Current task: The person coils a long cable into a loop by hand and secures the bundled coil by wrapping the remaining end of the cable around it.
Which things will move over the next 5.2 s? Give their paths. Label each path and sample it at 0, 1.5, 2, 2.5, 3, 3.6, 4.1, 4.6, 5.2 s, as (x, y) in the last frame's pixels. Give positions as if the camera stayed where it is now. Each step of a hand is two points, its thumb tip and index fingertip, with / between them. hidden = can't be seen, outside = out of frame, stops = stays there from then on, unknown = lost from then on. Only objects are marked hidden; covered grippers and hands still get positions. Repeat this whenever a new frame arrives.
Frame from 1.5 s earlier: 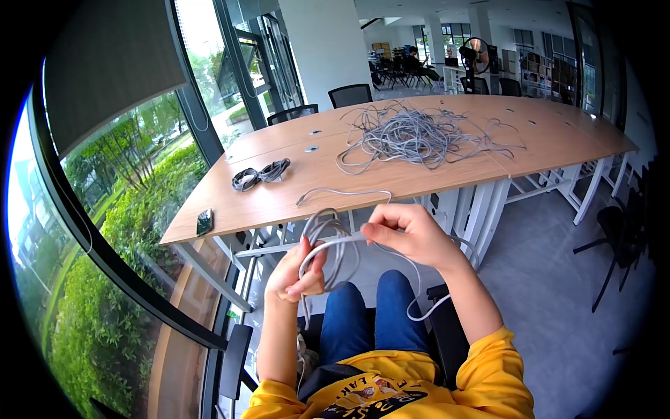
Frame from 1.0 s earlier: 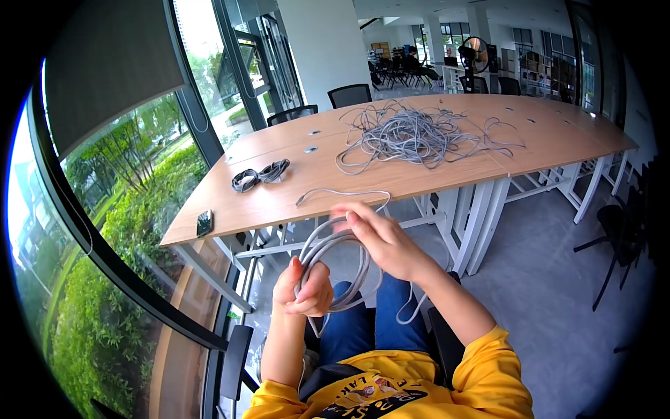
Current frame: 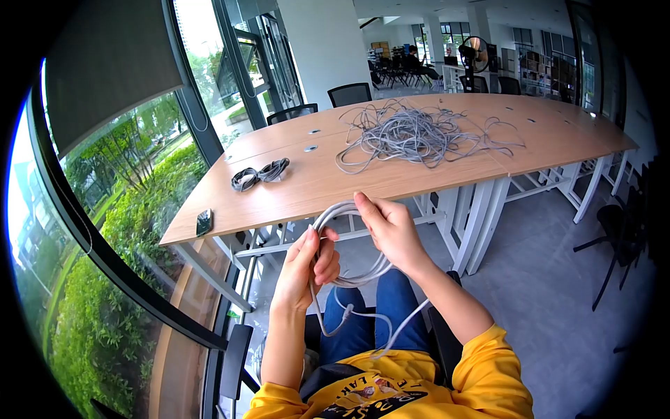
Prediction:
gray network cable: (350, 243) (284, 236) (270, 238) (288, 224) (285, 230) (279, 231) (322, 252) (324, 260) (332, 258)
left hand: (306, 227)/(332, 236) (227, 239)/(256, 196) (203, 240)/(221, 197) (318, 222)/(333, 227) (330, 227)/(325, 227) (313, 219)/(312, 228) (292, 225)/(305, 256) (272, 235)/(284, 278) (278, 236)/(295, 261)
right hand: (359, 196)/(371, 230) (348, 237)/(354, 244) (355, 230)/(365, 239) (340, 267)/(338, 252) (340, 277)/(334, 235) (359, 246)/(359, 243) (317, 226)/(328, 222) (327, 231)/(326, 206) (334, 230)/(318, 188)

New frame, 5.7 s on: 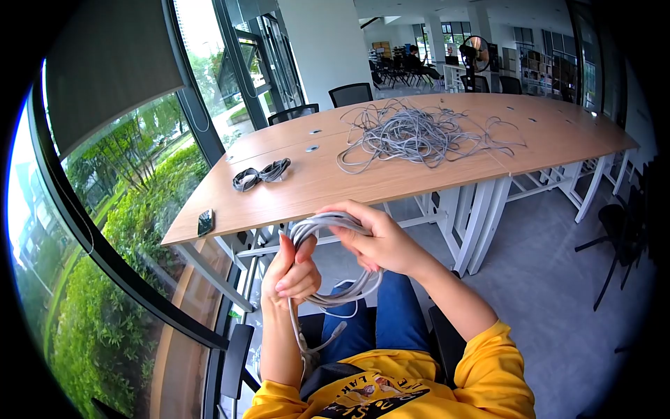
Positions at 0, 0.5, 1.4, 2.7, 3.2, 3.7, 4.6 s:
gray network cable: (335, 259) (339, 259) (351, 266) (346, 238) (348, 236) (353, 238) (369, 251)
left hand: (274, 230)/(294, 260) (287, 232)/(301, 256) (296, 241)/(305, 285) (282, 241)/(317, 275) (332, 248)/(334, 253) (312, 237)/(328, 277) (327, 261)/(365, 260)
right hand: (334, 231)/(320, 216) (348, 207)/(350, 254) (363, 221)/(369, 259) (374, 181)/(382, 222) (380, 177)/(388, 218) (385, 182)/(388, 224) (398, 196)/(402, 240)

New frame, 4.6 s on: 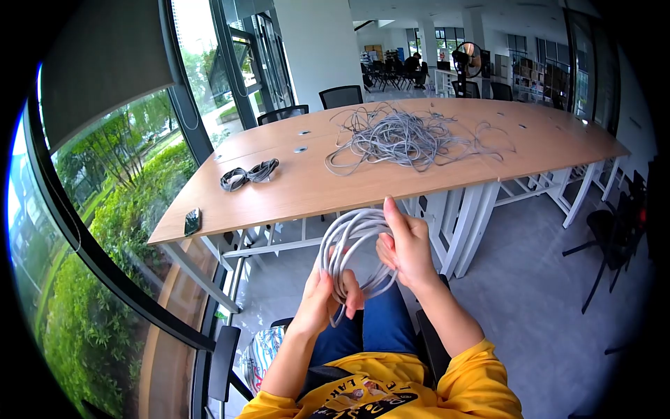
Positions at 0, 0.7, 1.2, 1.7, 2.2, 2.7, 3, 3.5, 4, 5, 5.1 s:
gray network cable: (358, 255) (354, 271) (305, 282) (244, 260) (279, 245) (313, 260) (307, 277) (327, 295) stops
left hand: (316, 264)/(354, 263) (345, 302)/(356, 307) (249, 289)/(276, 241) (205, 276)/(203, 234) (317, 245)/(328, 254) (324, 257)/(342, 280) (275, 266)/(293, 300) (290, 296)/(301, 337) (302, 300)/(301, 328) (288, 272)/(315, 299) (284, 269)/(299, 296)
right hand: (389, 200)/(392, 243) (375, 212)/(390, 257) (345, 250)/(329, 277) (343, 268)/(343, 259) (346, 288)/(338, 279) (327, 289)/(336, 276) (345, 277)/(345, 273) (332, 268)/(343, 258) (327, 259)/(341, 243) (348, 240)/(354, 275) (346, 241)/(344, 276)

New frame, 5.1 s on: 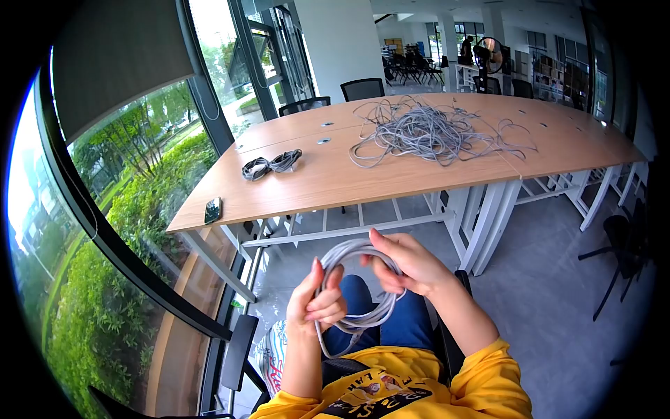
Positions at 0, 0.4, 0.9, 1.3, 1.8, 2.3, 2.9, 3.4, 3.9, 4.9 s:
gray network cable: (358, 283) (347, 266) (356, 262) (356, 275) (361, 277) (363, 274) (358, 282) (359, 285) (368, 283) (378, 290)
left hand: (311, 258)/(326, 286) (295, 255)/(306, 279) (304, 257)/(321, 285) (306, 258)/(324, 292) (309, 256)/(324, 291) (315, 257)/(329, 289) (318, 271)/(327, 303) (318, 277)/(332, 308) (328, 264)/(343, 298) (307, 266)/(405, 276)
right hand: (376, 232)/(371, 267) (374, 230)/(369, 264) (385, 217)/(383, 254) (366, 243)/(368, 223) (361, 261)/(372, 244) (363, 248)/(378, 235) (365, 245)/(355, 266) (365, 252)/(363, 252) (380, 239)/(381, 271) (397, 241)/(394, 273)

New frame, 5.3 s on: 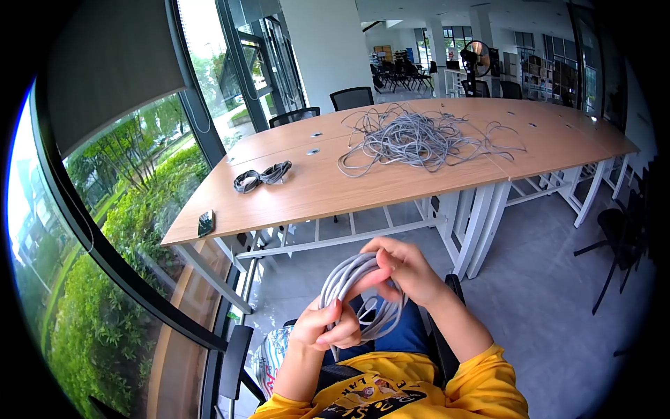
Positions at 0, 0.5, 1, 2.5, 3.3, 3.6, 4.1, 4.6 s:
gray network cable: (361, 295) (290, 263) (258, 247) (324, 265) (340, 278) stops
left hand: (333, 298)/(385, 277) (224, 276)/(249, 227) (250, 257)/(228, 225) (304, 255)/(317, 276) (309, 273)/(313, 299) (292, 272)/(301, 306) (281, 282)/(301, 301) (289, 264)/(328, 239)
right hand: (377, 254)/(363, 267) (344, 285)/(334, 293) (352, 274)/(358, 272) (346, 238)/(351, 235) (358, 229)/(367, 225) (353, 247)/(355, 242) (358, 233)/(348, 264) (341, 253)/(345, 251)

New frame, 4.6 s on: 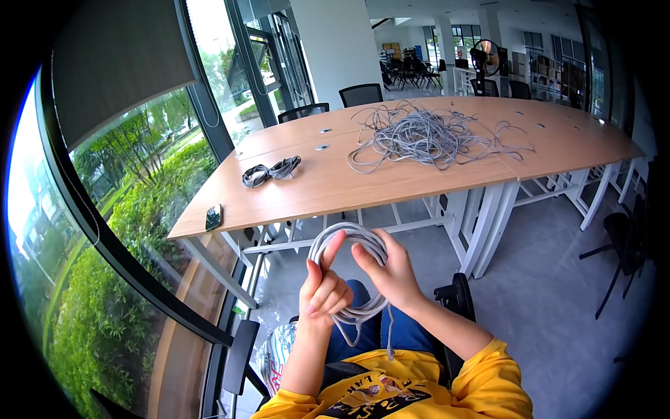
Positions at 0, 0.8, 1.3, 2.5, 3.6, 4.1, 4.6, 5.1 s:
gray network cable: (349, 272) (345, 266) (357, 268) (366, 267) (367, 270) (362, 275) (355, 275) (324, 263)
left hand: (301, 259)/(340, 234) (330, 251)/(351, 248) (320, 255)/(337, 267) (319, 246)/(333, 284) (350, 288)/(354, 316) (343, 295)/(387, 265) (344, 296)/(381, 254) (298, 270)/(323, 227)
right hand: (353, 249)/(357, 247) (355, 261)/(365, 256) (366, 243)/(366, 245) (394, 214)/(400, 256) (389, 215)/(398, 257) (390, 220)/(386, 267) (380, 230)/(379, 266) (362, 252)/(341, 265)

